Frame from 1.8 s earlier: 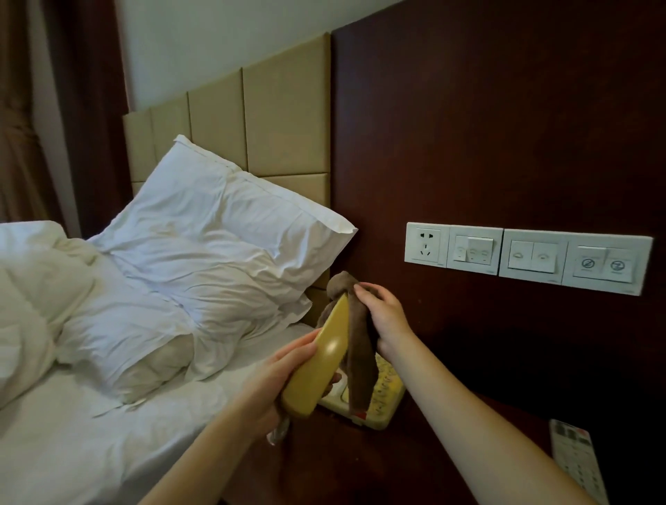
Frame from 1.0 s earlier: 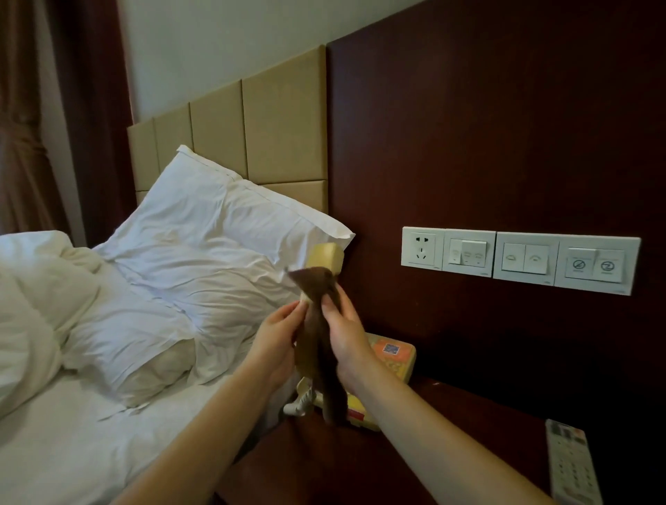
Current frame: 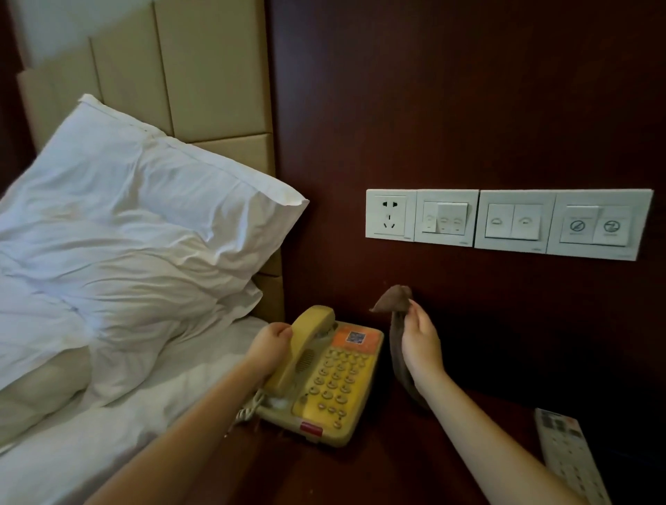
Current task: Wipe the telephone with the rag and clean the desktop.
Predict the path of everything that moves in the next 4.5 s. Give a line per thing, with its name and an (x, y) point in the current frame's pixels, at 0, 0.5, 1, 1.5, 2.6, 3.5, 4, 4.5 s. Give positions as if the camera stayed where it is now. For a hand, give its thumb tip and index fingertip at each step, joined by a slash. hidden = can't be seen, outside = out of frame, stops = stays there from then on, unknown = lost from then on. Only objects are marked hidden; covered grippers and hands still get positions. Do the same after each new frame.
brown rag: (398, 331) (360, 324) (342, 375) (350, 346) (318, 389) (322, 422) (313, 447) (436, 398)
left hand: (288, 326)/(292, 326) (291, 337)/(293, 328) (291, 336)/(290, 325) (292, 336)/(290, 326) (295, 339)/(291, 329) (293, 362)/(289, 333) (292, 361)/(289, 332) (266, 350)/(253, 340)
right hand: (410, 305)/(404, 296) (373, 318)/(373, 302) (337, 373)/(325, 354) (359, 339)/(363, 326) (328, 392)/(321, 363) (345, 416)/(330, 379) (341, 448)/(321, 408) (438, 325)/(432, 301)

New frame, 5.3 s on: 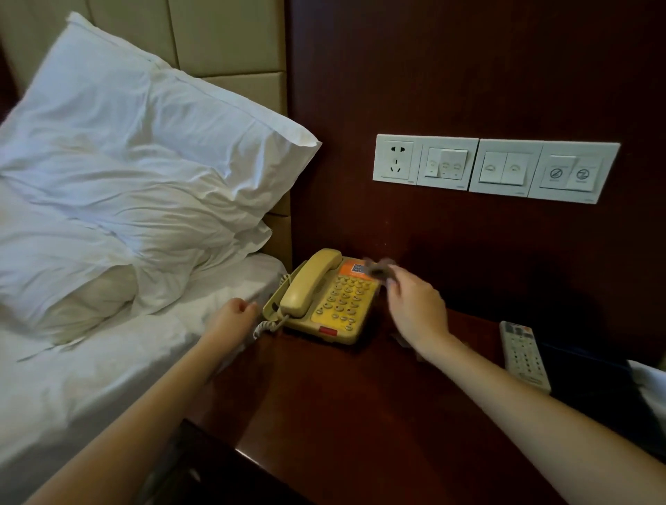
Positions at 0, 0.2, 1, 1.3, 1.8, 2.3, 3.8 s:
yellow telephone handset: (309, 279) (309, 279) (309, 279) (309, 279) (298, 272) (217, 241) (161, 295)
yellow telephone base with keypad: (335, 300) (335, 300) (335, 300) (335, 300) (328, 284) (248, 260) (187, 385)
brown rag: (384, 281) (366, 325) (443, 347) (443, 341) stops
left hand: (253, 301)/(254, 319) (238, 302)/(238, 316) (288, 278)/(275, 290) (285, 276)/(281, 295) (286, 267)/(274, 284) (186, 243)/(207, 259) (185, 342)/(205, 330)
right hand: (390, 276)/(388, 263) (312, 333)/(305, 310) (392, 297)/(390, 286) (367, 289)/(381, 295) (350, 282)/(348, 290) (291, 256)/(289, 270) (255, 300)/(265, 319)

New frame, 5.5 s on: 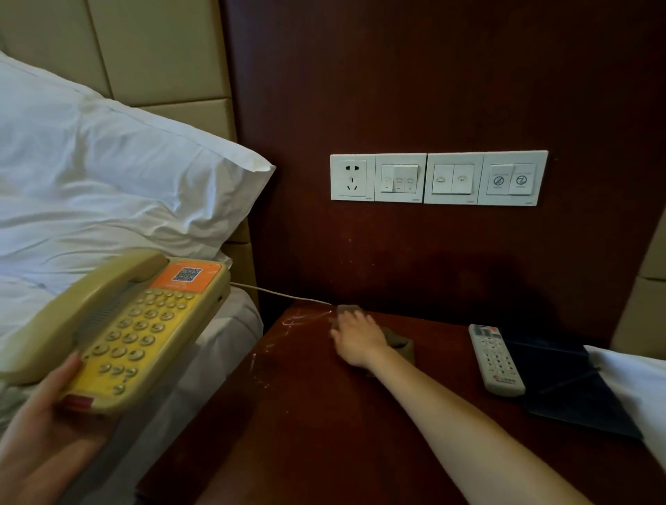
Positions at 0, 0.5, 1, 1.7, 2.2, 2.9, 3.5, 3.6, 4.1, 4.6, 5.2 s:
yellow telephone handset: hidden hidden (79, 302) (81, 317) (80, 313) (74, 321) (88, 310) (102, 305) (107, 304) (102, 307) (108, 311)
yellow telephone base with keypad: hidden hidden (140, 322) (145, 338) (146, 332) (141, 339) (151, 330) (161, 325) (165, 322) (161, 323) (168, 327)
brown rag: (385, 339) (363, 342) (319, 382) (351, 370) (250, 469) (298, 425) (328, 375) (344, 356) (353, 328) (313, 333) (356, 321)
right hand: (332, 329)/(341, 314) (306, 341)/(307, 324) (247, 390)/(246, 363) (286, 363)/(293, 342) outside/(143, 471) (220, 432)/(215, 398) (262, 378)/(258, 354) (286, 354)/(284, 334) (302, 320)/(304, 306) (255, 334)/(252, 327) (311, 311)/(313, 300)

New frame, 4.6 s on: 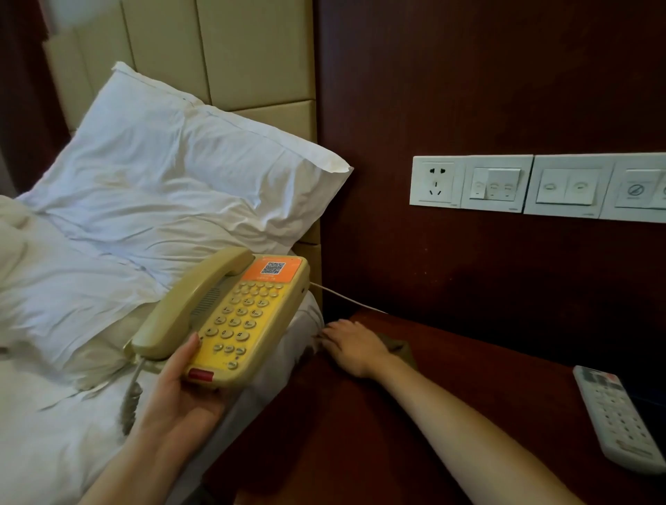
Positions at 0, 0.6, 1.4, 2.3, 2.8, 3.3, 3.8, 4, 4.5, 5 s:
yellow telephone handset: (190, 297) (196, 299) (194, 298) hidden hidden (199, 301) (208, 295) (205, 297) (193, 297) (197, 287)
yellow telephone base with keypad: (239, 320) (244, 322) (242, 321) hidden hidden (244, 322) (253, 317) (252, 316) (244, 318) (247, 312)
brown rag: (382, 348) (431, 340) (436, 340) (494, 373) (404, 348) (384, 350) (320, 451) (356, 391) (310, 424) (327, 416)
left hand: (198, 361)/(225, 321) (212, 328)/(227, 325) (199, 362)/(235, 321) unknown
right hand: (320, 338)/(317, 331) (378, 322)/(381, 311) (383, 321)/(382, 310) (448, 339)/(466, 327) (357, 327)/(362, 313) (327, 337)/(326, 329) (241, 479)/(225, 437) (281, 396)/(271, 379) (214, 442)/(231, 442) (246, 428)/(244, 409)

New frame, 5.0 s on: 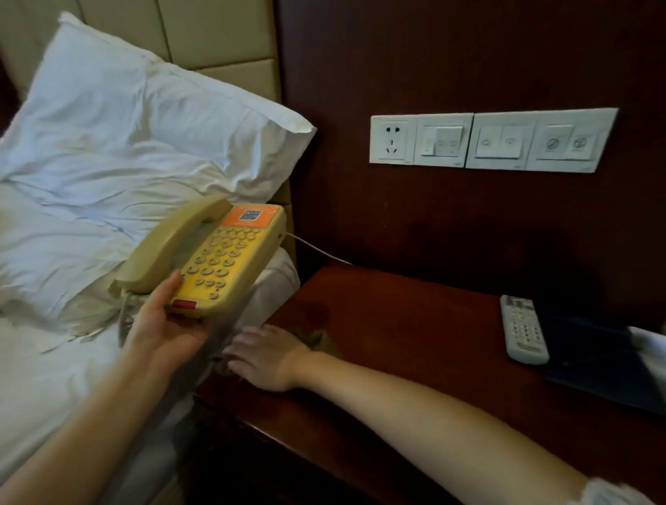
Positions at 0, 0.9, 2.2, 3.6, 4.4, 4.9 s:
yellow telephone handset: (172, 239) (241, 237) (307, 256) (301, 260) stops
yellow telephone base with keypad: (219, 258) (283, 254) (337, 275) (325, 279) stops
brown rag: (297, 346) (433, 295) (466, 339) (476, 317) (373, 432) (277, 419)
left hand: (179, 281)/(204, 262) (259, 269)/(267, 257) (321, 277)/(329, 280) (295, 305)/(304, 314) (211, 378)/(217, 387) (183, 411)/(198, 405)
right hand: (227, 357)/(225, 345) (382, 279)/(384, 266) (415, 309)/(437, 294) (426, 290)/(444, 278) (303, 387)/(332, 360) (259, 452)/(276, 375)

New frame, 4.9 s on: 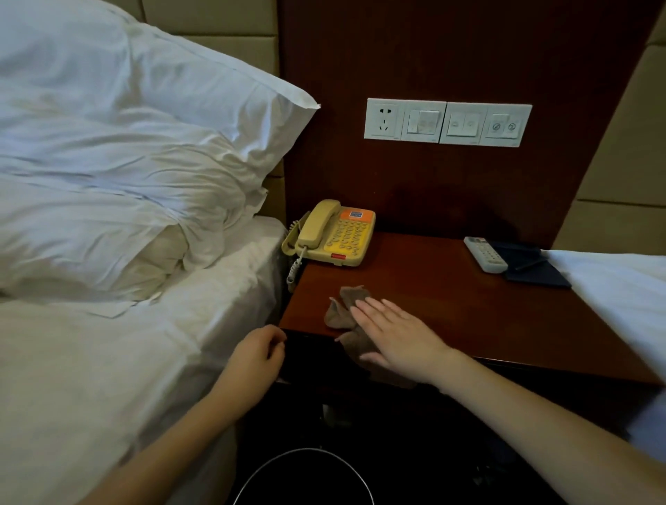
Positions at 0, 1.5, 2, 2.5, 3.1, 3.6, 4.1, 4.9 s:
brown rag: (361, 328) (335, 331) (336, 332) (285, 298) (287, 381) (298, 371) (361, 396) (499, 401)
left hand: (281, 339)/(290, 334) (272, 336)/(279, 321) (264, 332)/(273, 323) (257, 340)/(268, 339) (275, 353)/(284, 355) (270, 351)/(272, 339) (327, 396)/(334, 393) (494, 428)/(501, 432)
right hand: (355, 351)/(350, 299) (323, 351)/(324, 292) (338, 358)/(324, 303) (261, 335)/(264, 318) (333, 394)/(295, 379) (328, 389)/(287, 376) (413, 405)/(369, 394) (533, 426)/(491, 399)

